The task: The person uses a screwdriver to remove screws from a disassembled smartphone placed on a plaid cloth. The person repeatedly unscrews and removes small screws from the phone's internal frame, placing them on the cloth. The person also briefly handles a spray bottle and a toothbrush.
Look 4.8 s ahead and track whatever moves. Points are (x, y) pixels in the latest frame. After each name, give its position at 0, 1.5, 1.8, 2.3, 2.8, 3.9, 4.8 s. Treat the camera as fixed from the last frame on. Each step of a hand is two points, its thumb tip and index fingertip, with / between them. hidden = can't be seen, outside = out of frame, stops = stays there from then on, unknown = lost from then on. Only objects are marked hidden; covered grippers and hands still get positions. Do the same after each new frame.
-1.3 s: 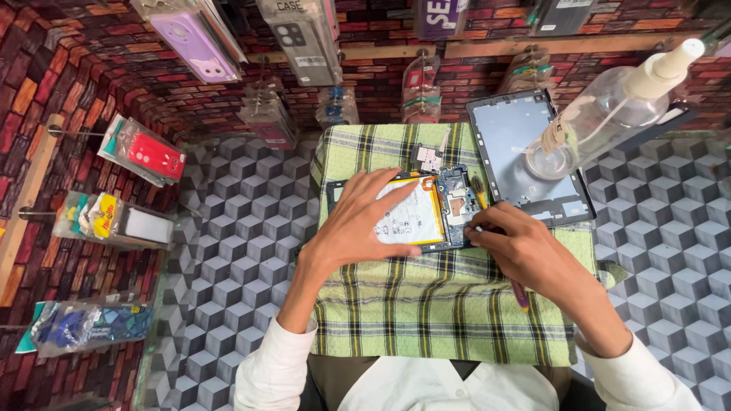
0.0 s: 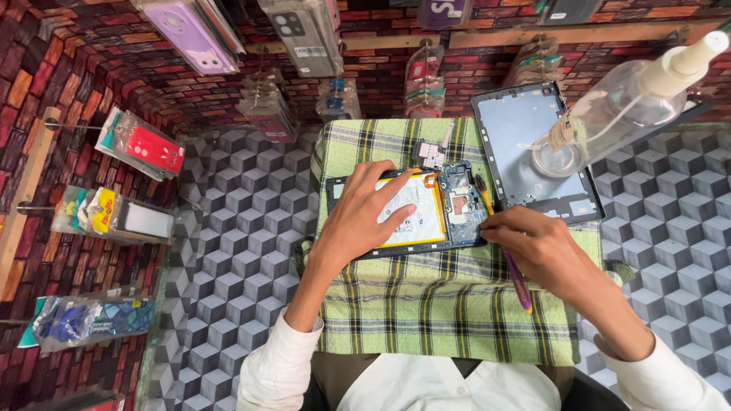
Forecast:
left hand: (410, 209)/(408, 172) (458, 252)/(454, 221) (456, 250)/(449, 229) (439, 248)/(445, 241) (442, 250)/(444, 243) (455, 249)/(439, 213) (459, 248)/(439, 206)
right hand: (506, 248)/(486, 232) (492, 247)/(474, 227) (466, 244)/(458, 213) (473, 228)/(458, 210) (481, 232)/(446, 197) (479, 225)/(448, 200) (472, 216)/(442, 193)

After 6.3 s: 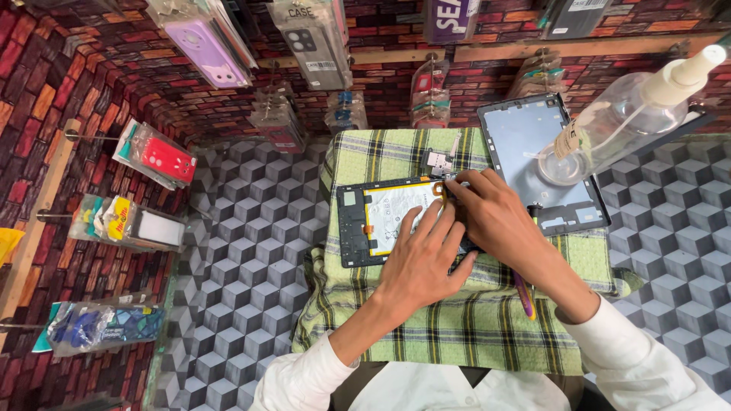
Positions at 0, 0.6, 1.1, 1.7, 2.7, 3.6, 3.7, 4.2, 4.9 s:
small silver metal shield plate: (437, 162) (437, 162) (437, 162) (437, 162) (443, 161) (462, 183) stops
left hand: (472, 256)/(453, 229) (472, 254)/(456, 222) (475, 253)/(454, 202) (478, 254)/(453, 206) (476, 253)/(457, 212) (472, 258)/(451, 203) (474, 258)/(449, 201) (471, 255)/(453, 213) (462, 243)/(456, 222)
right hand: (464, 211)/(450, 181) (462, 208)/(449, 184) (465, 207)/(448, 184) (468, 208)/(447, 186) (464, 199)/(449, 154) (469, 215)/(456, 198) (468, 212)/(457, 198) (472, 210)/(462, 198) (481, 228)/(457, 212)

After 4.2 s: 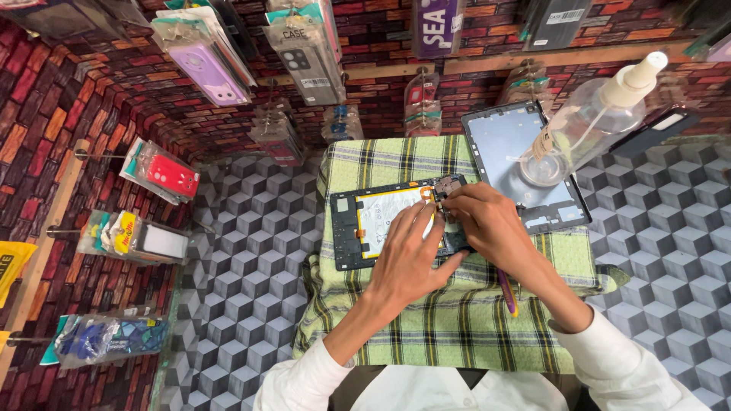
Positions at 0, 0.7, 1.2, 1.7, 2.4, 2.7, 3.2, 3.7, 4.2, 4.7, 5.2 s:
green and black precision screwdriver: (518, 223) (518, 223) (518, 223) (518, 223) (518, 223) (518, 232) (518, 243) (528, 208) (479, 170) (471, 169) (486, 179)
left hand: (458, 255)/(439, 215) (449, 244)/(442, 224) (439, 240)/(434, 231) (449, 244)/(442, 221) (448, 242)/(442, 218) (447, 243)/(446, 213) (449, 243)/(446, 213) (447, 241)/(443, 213) (449, 241)/(441, 219) (459, 245)/(448, 206) (464, 238)/(450, 198)
right hand: (458, 212)/(447, 201) (467, 229)/(443, 214) (470, 230)/(444, 215) (473, 232)/(437, 199) (473, 220)/(436, 185) (479, 234)/(487, 229) (511, 248)/(535, 257) (525, 213)/(533, 209) (480, 176)/(481, 170) (465, 178)/(472, 176) (481, 185)/(481, 175)

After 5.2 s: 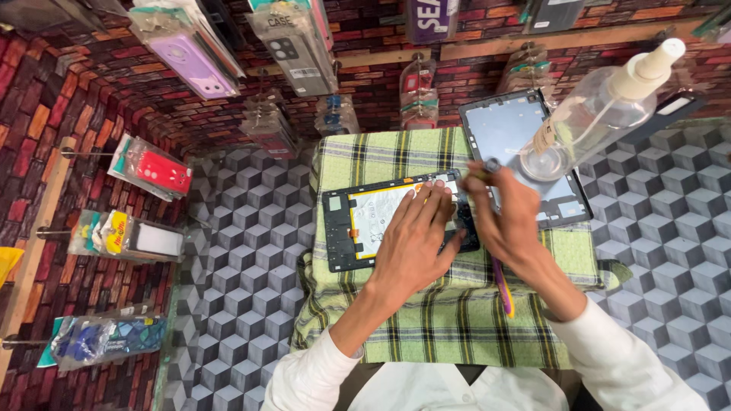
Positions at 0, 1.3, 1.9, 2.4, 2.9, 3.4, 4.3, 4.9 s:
green and black precision screwdriver: (480, 174) (505, 96) (464, 124) (605, 147) (575, 173) (581, 178) (562, 188) (568, 188)
clear spray bottle with white nozzle: (592, 118) (466, 92) (431, 115) stops
right hand: (476, 179)/(476, 168) (445, 129)/(507, 84) (436, 152)/(475, 111) (588, 146)/(587, 130) (565, 171)/(557, 169) (572, 178)/(574, 175) (555, 185)/(588, 185) (557, 184)/(590, 183)

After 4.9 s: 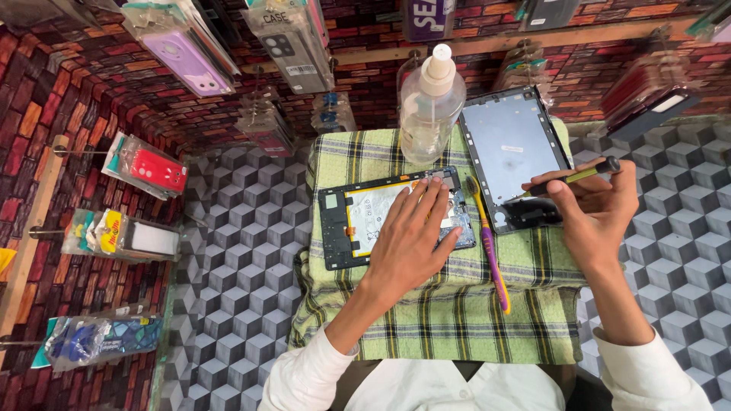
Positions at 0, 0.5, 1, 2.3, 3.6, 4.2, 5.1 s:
green and black precision screwdriver: (563, 182) (527, 181) (506, 196) (505, 202) (498, 201) (531, 183) (530, 169)
left hand: (457, 229)/(441, 186) (457, 231)/(451, 205) (448, 227)/(446, 213) (442, 228)/(440, 221) (451, 234)/(444, 218) (455, 228)/(444, 182) (460, 228)/(449, 189)
right hand: (553, 179)/(587, 178) (519, 180)/(551, 167) (503, 195)/(525, 181) (496, 199)/(522, 189) (484, 207)/(529, 166) (519, 184)/(577, 160) (514, 174)/(569, 148)

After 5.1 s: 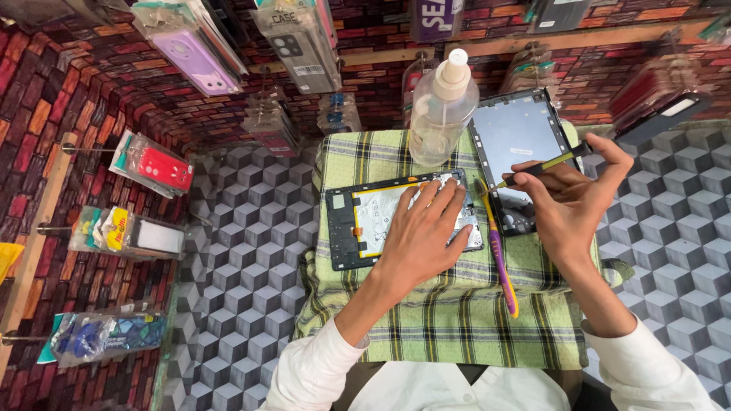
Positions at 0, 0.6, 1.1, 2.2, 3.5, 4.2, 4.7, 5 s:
green and black precision screwdriver: (540, 168) (511, 162) (503, 162) (480, 173) (469, 172) stops
right hand: (524, 173)/(581, 147) (498, 173)/(543, 139) (490, 174)/(530, 140) (470, 186)/(498, 152) (467, 184)/(481, 156) (454, 175)/(479, 147) stops

